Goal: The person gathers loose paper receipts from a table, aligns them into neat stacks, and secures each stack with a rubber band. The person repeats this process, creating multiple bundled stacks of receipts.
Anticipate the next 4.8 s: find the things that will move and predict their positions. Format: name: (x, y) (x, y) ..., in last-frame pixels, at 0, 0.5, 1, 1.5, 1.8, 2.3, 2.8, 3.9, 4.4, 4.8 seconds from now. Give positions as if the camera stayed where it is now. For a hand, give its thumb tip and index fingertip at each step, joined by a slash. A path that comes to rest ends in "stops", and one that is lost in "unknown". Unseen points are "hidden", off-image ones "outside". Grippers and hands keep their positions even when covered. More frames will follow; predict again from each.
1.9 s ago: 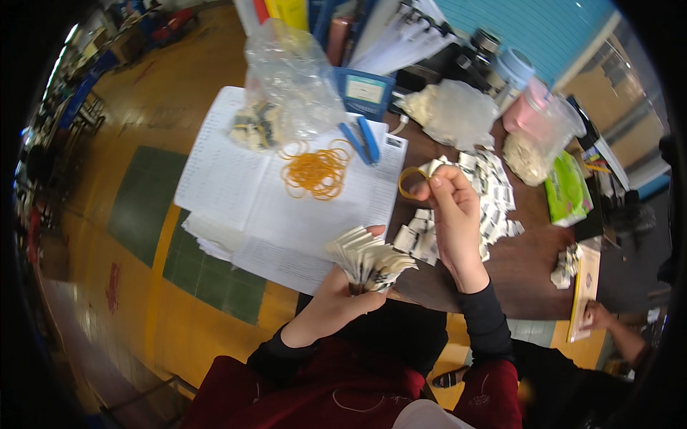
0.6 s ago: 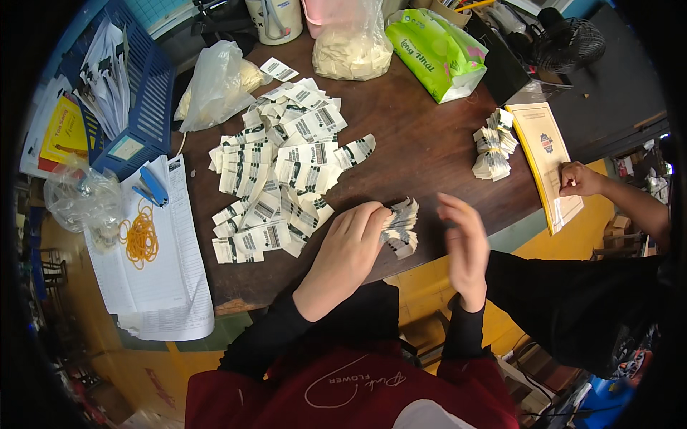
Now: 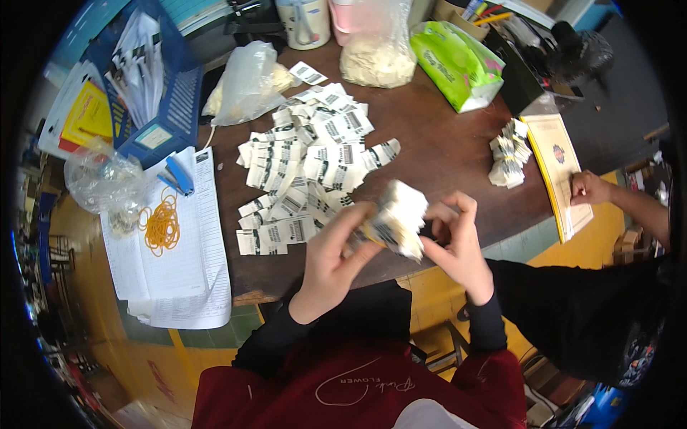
thick stack of paper receipts: (395, 220) (385, 216) (375, 205) (408, 259) (381, 256) (551, 153) (502, 138) (497, 141) stops
yellow rubber band: hidden (427, 234) (381, 250) (431, 246) (384, 255) hidden hidden hidden hidden hidden
small stack of paper receipts: (283, 232) (283, 232) (283, 232) (283, 232) (283, 232) (283, 232) (283, 232) (298, 240) (305, 237) (309, 238)
left hand: (379, 243)/(365, 206) (359, 234)/(373, 206) (367, 216)/(362, 205) (379, 277)/(391, 257) (366, 269)/(372, 237) (303, 251)/(303, 228) (252, 250)/(245, 229) (290, 251)/(285, 242) (299, 246)/(295, 228) (293, 253)/(292, 223)
right hand: (415, 239)/(430, 214) (449, 214)/(444, 170) (414, 379)/(407, 352) (405, 287)/(417, 191) (389, 272)/(404, 222) (546, 170)/(564, 153) (488, 167)/(490, 146) (317, 249)/(297, 232) (323, 245)/(310, 225) (327, 253)/(311, 231)

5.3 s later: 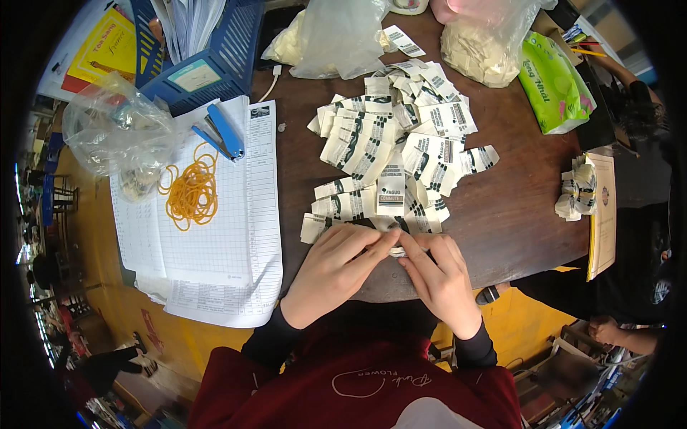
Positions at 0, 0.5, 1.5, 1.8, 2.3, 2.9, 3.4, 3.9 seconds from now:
small stack of paper receipts: (396, 248) (321, 228) (322, 227) (321, 227) (336, 235) (346, 229) (375, 250) (378, 254)
fanned row of paper receipts: (359, 144) (359, 144) (343, 169) (344, 175) (340, 212) hidden hidden hidden
left hand: (374, 256)/(395, 233) (300, 205)/(329, 215) (318, 201)/(338, 205) (317, 201)/(338, 208) (292, 233)/(354, 183) (359, 225)/(369, 193) (352, 222)/(399, 216) (336, 241)/(422, 239)
right hand: (411, 262)/(406, 242) (378, 236)/(377, 209) (368, 180)/(351, 156) (370, 183)/(357, 165) (355, 234)/(346, 201) (370, 244)/(350, 194) (408, 260)/(402, 251) (410, 236)/(404, 222)

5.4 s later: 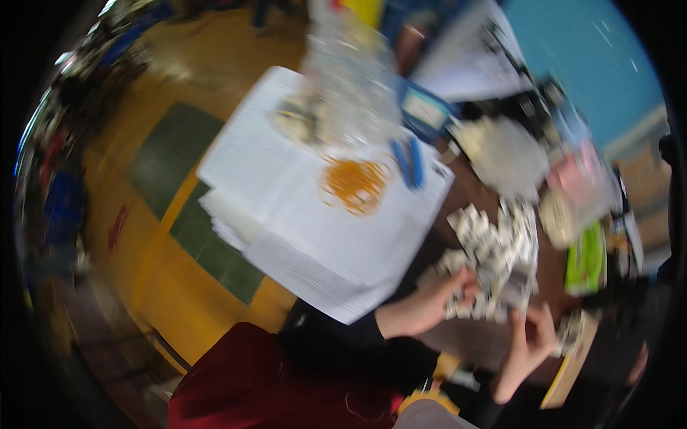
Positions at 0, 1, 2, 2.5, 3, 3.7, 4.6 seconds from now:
small stack of paper receipts: (462, 295) (459, 306) (446, 310) (449, 294) stops
loose bunch of paper receipts: (474, 231) (474, 231) (474, 231) (474, 231) (459, 245) (475, 234) (510, 315)
left hand: (455, 266)/(468, 281) (471, 302)/(478, 307) (464, 307)/(464, 300) (462, 284)/(464, 293) (465, 282)/(467, 289) (466, 283)/(465, 290) (461, 278)/(474, 284)
right hand: (512, 315)/(516, 318) (483, 309)/(489, 296) (459, 336)/(486, 286) (466, 306)/(486, 262) (471, 251)/(471, 236) (487, 244)/(488, 236) (514, 307)/(513, 292)

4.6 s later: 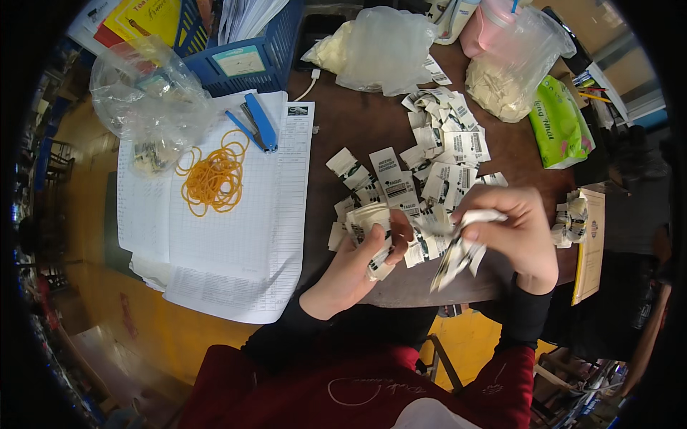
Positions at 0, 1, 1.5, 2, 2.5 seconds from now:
small stack of paper receipts: (371, 238) (386, 247) (390, 249) (385, 247) (374, 238)
loose bunch of paper receipts: (459, 247) (443, 252) (423, 246) (428, 253) (478, 267)
left hand: (371, 223)/(406, 216) (385, 222)/(412, 224) (408, 253)/(413, 220) (409, 257)/(416, 225) (386, 246)/(410, 217)
right hand: (460, 235)/(452, 215) (442, 241)/(439, 221) (409, 227)/(408, 210) (423, 242)/(424, 229) (491, 254)/(508, 222)

